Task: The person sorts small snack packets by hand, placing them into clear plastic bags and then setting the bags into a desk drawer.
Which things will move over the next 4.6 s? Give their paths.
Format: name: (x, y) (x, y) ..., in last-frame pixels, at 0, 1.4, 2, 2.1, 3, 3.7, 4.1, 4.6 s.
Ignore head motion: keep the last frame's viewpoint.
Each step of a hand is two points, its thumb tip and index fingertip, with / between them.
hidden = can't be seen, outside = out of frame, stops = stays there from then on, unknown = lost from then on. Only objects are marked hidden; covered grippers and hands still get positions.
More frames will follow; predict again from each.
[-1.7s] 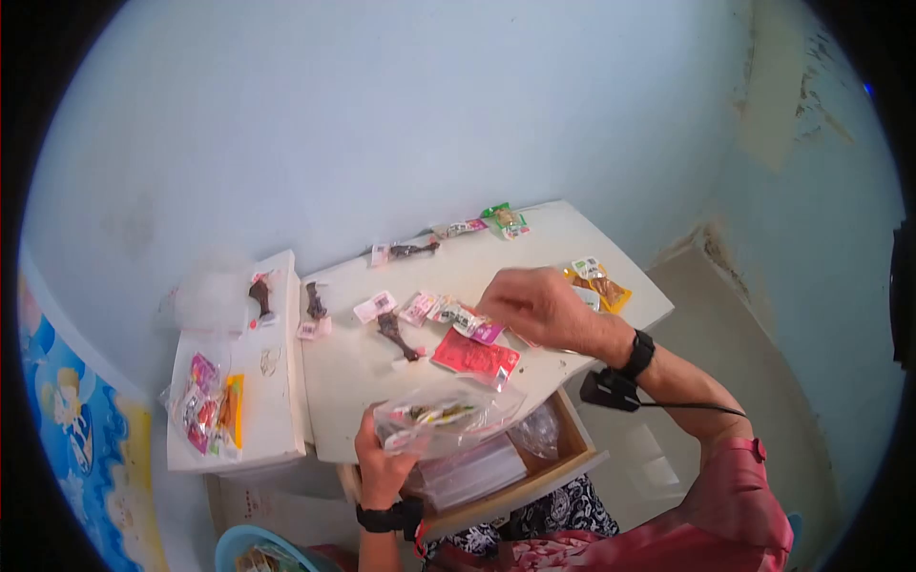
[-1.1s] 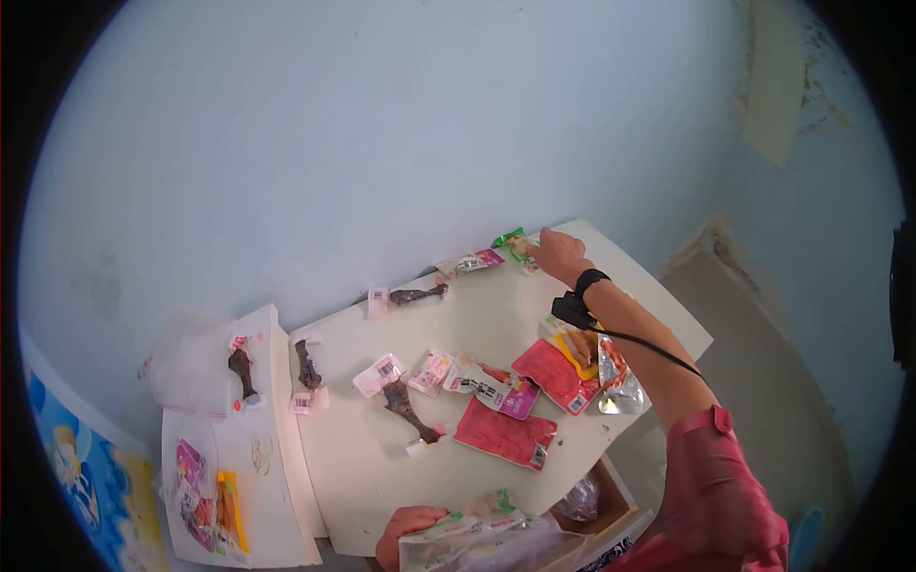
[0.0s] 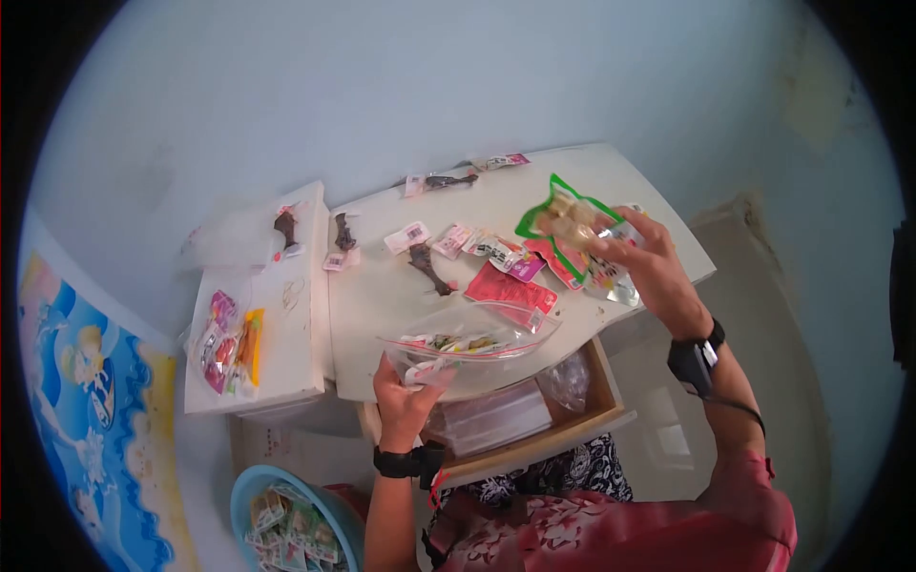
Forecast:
green-edged snack packet: (570, 222) (414, 373) (451, 380) (451, 387) (473, 393) (479, 394) (467, 380) (465, 373)
clear zip bag of green snack packets: (465, 345) (439, 354) (453, 355) (450, 362) (461, 361) (455, 353) (442, 333) (441, 331)
left hand: (447, 373)/(422, 347) (438, 375)/(382, 300) (425, 351)/(436, 341) (423, 351)/(431, 338) (399, 354)/(399, 343) (357, 336)/(330, 302) (343, 330)/(304, 296) (381, 338)/(372, 305)
right hand: (596, 241)/(588, 226) (457, 327)/(470, 310) (468, 327)/(480, 316) (460, 327)/(469, 319) (479, 340)/(461, 300) (500, 285)/(498, 277) (497, 258)/(485, 256) (505, 260)/(487, 258)

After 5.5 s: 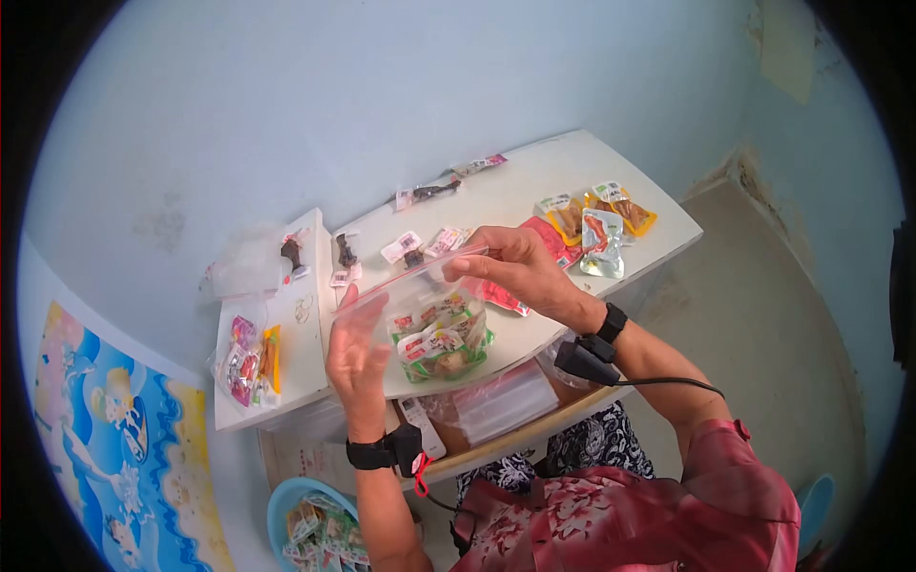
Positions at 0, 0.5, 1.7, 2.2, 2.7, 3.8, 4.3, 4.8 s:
clear zip bag of green snack packets: (428, 323) (434, 330) (444, 346) (450, 348) (437, 340) (438, 353) (466, 352) (440, 348)
left hand: (377, 325)/(368, 298) (394, 331)/(396, 319) (410, 362)/(402, 343) (451, 391)/(401, 341) (422, 377)/(393, 343) (415, 387)/(397, 362) (455, 391)/(446, 334) (435, 379)/(420, 327)
right hand: (459, 262)/(454, 270) (462, 293)/(452, 292) (469, 307)/(483, 301) (479, 303)/(486, 297) (467, 295)/(465, 296) (470, 324)/(454, 314) (469, 321)/(455, 319) (477, 316)/(464, 310)

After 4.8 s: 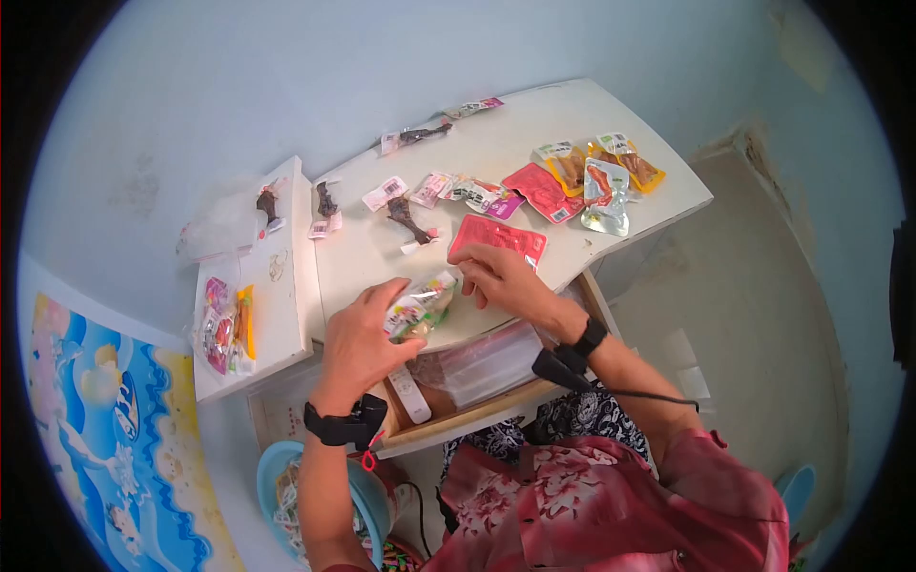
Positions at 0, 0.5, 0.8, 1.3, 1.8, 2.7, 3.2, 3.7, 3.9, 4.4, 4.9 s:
green-edged snack packet: (422, 310) (366, 344) (382, 430) (314, 518) (312, 484) hidden hidden hidden hidden hidden hidden
clear zip bag of green snack packets: (422, 306) (360, 324) (368, 412) (306, 514) (307, 482) (316, 486) hidden hidden hidden hidden hidden
clear zip bag: hidden hidden hidden hidden hidden hidden hidden (507, 355) (507, 355) (491, 361) (475, 364)
flat red snack packet: (498, 240) (512, 261) (515, 256) (519, 249) stops
left hand: (417, 342)/(401, 283) (380, 353)/(365, 325) (384, 446)/(363, 415) (314, 519)/(307, 511) (266, 483)/(280, 487) (294, 480)/(288, 485) (311, 440)/(305, 433) (468, 403)/(452, 364) (465, 401)/(454, 362) (452, 384)/(451, 383) (477, 401)/(471, 403)
right hand: (465, 271)/(451, 263) (455, 279)/(441, 256) (458, 264)/(450, 258) (460, 286)/(445, 281) (462, 286)/(448, 284) (465, 291)/(452, 284) (484, 368)/(473, 359) (538, 385)/(532, 375) (536, 385)/(531, 376) (538, 384)/(532, 374) (529, 400)/(507, 366)

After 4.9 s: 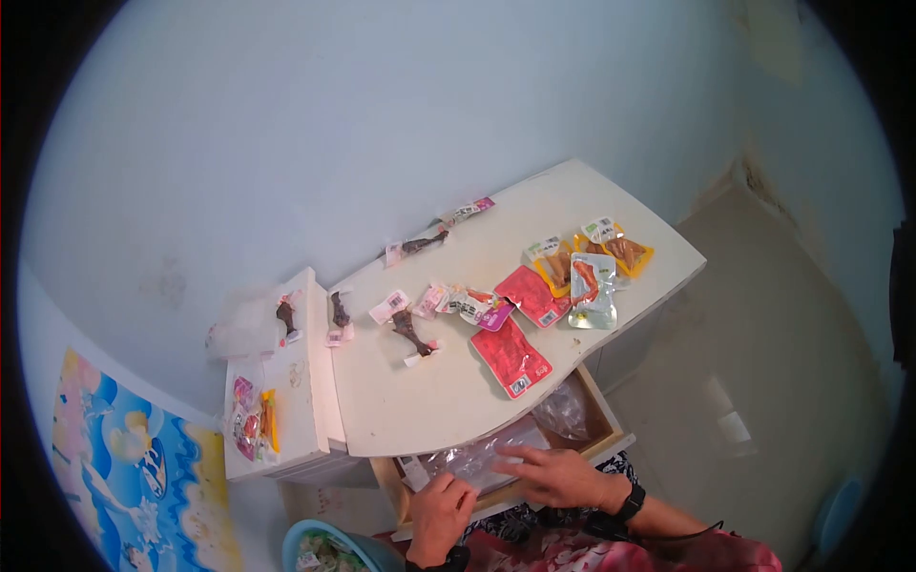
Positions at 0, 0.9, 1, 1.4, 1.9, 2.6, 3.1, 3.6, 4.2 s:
drumstick snack packet with red and white label: (286, 316) (286, 316) (286, 316) (286, 316) (288, 308) (345, 324) (375, 347) (376, 359) (376, 359)
left hand: (476, 494)/(470, 495) (396, 364)/(379, 357) (405, 353)/(382, 346) (412, 358)/(399, 348) (300, 322)/(288, 314) (334, 348)/(323, 328) (385, 372)/(366, 352) (387, 434)/(366, 408) (384, 434)/(364, 407)
right hand: (523, 492)/(499, 464) (546, 467)/(544, 458) (546, 465)/(545, 456) (545, 463)/(544, 459) (547, 460)/(545, 453) (544, 456)/(543, 453) (562, 447)/(557, 438) (543, 273)/(540, 268) (428, 242)/(420, 233)

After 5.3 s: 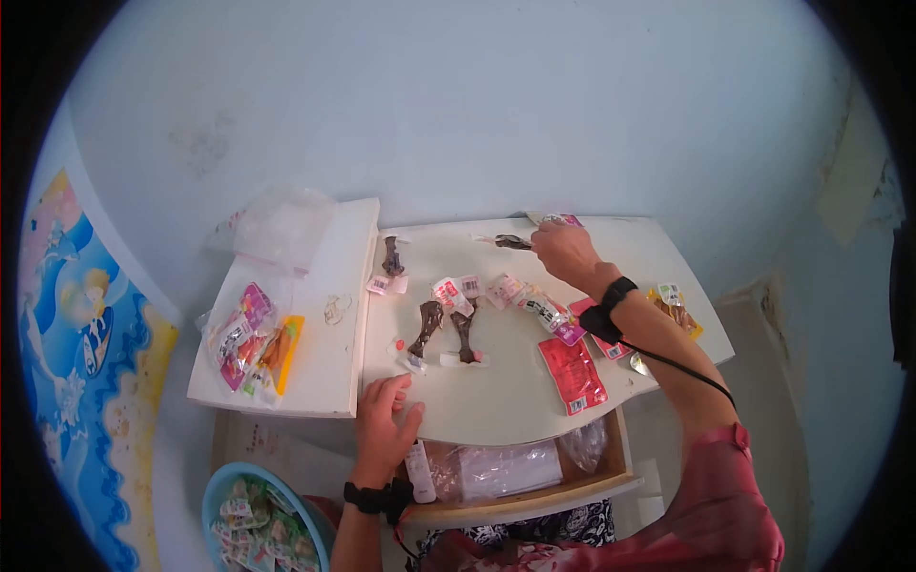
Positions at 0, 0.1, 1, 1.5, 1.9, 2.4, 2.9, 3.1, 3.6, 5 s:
drumstick snack packet with pink label: (510, 242) (504, 273) (481, 354) stops
small drumstick snack packet: (391, 262) (391, 262) (385, 265) (401, 275) (401, 316) stops
clear zip bag: (491, 470) (491, 470) (491, 470) (491, 470) (491, 470) (491, 470) (468, 469) (492, 468) (545, 448) (508, 481)
left hand: (419, 408)/(409, 380) (418, 407)/(409, 380) (414, 397)/(407, 378) (419, 400)/(412, 377) (414, 397)/(408, 377) (410, 405)/(406, 384) (425, 479)/(423, 461) (435, 492)/(408, 454) (500, 493)/(498, 474) (535, 506)/(526, 502)
right hand: (543, 253)/(540, 254) (539, 274)/(539, 273) (383, 268)/(394, 255) (400, 292)/(397, 246) (428, 289)/(418, 263) (539, 488)/(532, 475) (493, 492)/(492, 486) (563, 449)/(552, 462) (625, 405)/(614, 415) (544, 503)/(536, 504)

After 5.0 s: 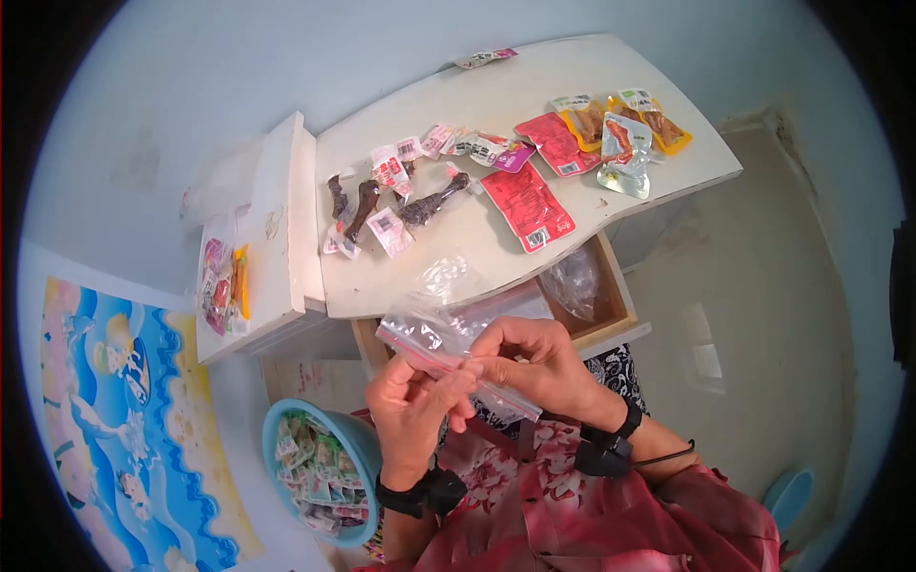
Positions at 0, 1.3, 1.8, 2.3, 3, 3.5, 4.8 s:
drumstick snack packet with pink label: (419, 210) (419, 213) (435, 227) (429, 227) (424, 279) (462, 310) (450, 280)
clear zip bag: (455, 343) (362, 364) (379, 350) (384, 345) (397, 327) (383, 324) (420, 276)
left hand: (462, 371)/(456, 367) (323, 371)/(313, 368) (345, 358)/(333, 353) (349, 350)/(340, 347) (400, 338)/(400, 336) (365, 327)/(361, 324) (513, 329)/(520, 309)
right hand: (474, 367)/(471, 369) (454, 220)/(445, 212) (463, 212)/(434, 199) (443, 232)/(440, 210) (448, 297)/(430, 301) (499, 320)/(483, 313) (501, 321)/(487, 293)

